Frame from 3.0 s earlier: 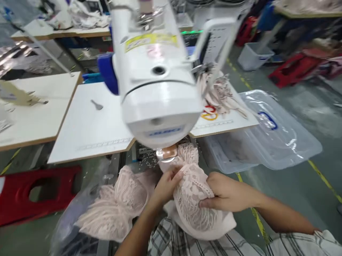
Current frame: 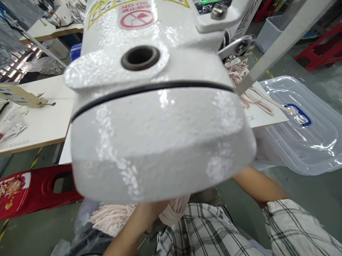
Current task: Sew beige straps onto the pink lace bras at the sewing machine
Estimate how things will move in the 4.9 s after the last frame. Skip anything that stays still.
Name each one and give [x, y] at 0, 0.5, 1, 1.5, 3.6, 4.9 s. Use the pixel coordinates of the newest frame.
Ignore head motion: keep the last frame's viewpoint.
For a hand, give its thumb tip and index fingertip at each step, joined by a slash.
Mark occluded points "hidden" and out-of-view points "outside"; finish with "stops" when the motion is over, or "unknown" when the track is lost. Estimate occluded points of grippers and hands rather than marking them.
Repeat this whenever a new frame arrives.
pink lace bra: [175, 208] [177, 205] [185, 186] [183, 182] [183, 183] [181, 174]
left hand: [173, 166]/[178, 157] [173, 166]/[178, 158] [174, 168]/[179, 160] [167, 170]/[171, 165] [164, 166]/[167, 158] [163, 162]/[163, 166]

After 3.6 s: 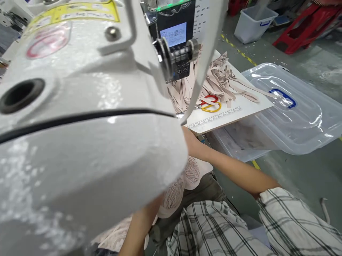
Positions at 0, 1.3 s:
pink lace bra: [179, 186] [175, 178]
left hand: [157, 172]/[160, 163] [155, 168]/[156, 173]

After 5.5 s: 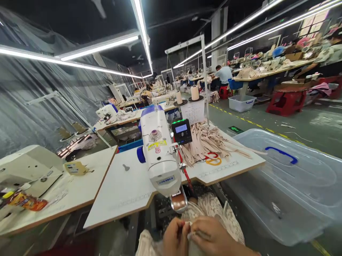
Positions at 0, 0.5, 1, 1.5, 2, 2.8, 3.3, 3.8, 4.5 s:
pink lace bra: [193, 231] [193, 232] [191, 230] [191, 231] [190, 223] [182, 216] [188, 215] [193, 213] [196, 212]
beige strap: [188, 225] [187, 218] [190, 215] [190, 217] [186, 204] hidden hidden hidden hidden
left hand: [185, 219]/[187, 231] [182, 221]/[186, 223] [183, 220]/[185, 221] [184, 219]/[188, 216] [179, 208]/[180, 211] [169, 208]/[176, 202] [174, 206]/[179, 200] [176, 205]/[178, 196] [175, 208]/[177, 196]
right hand: [191, 233]/[194, 242] [189, 213]/[190, 219] [188, 217]/[192, 225] [189, 220]/[191, 228] [183, 205]/[183, 209] [183, 199]/[177, 197] [187, 200]/[181, 191] [182, 192]/[175, 187] [182, 191]/[175, 187]

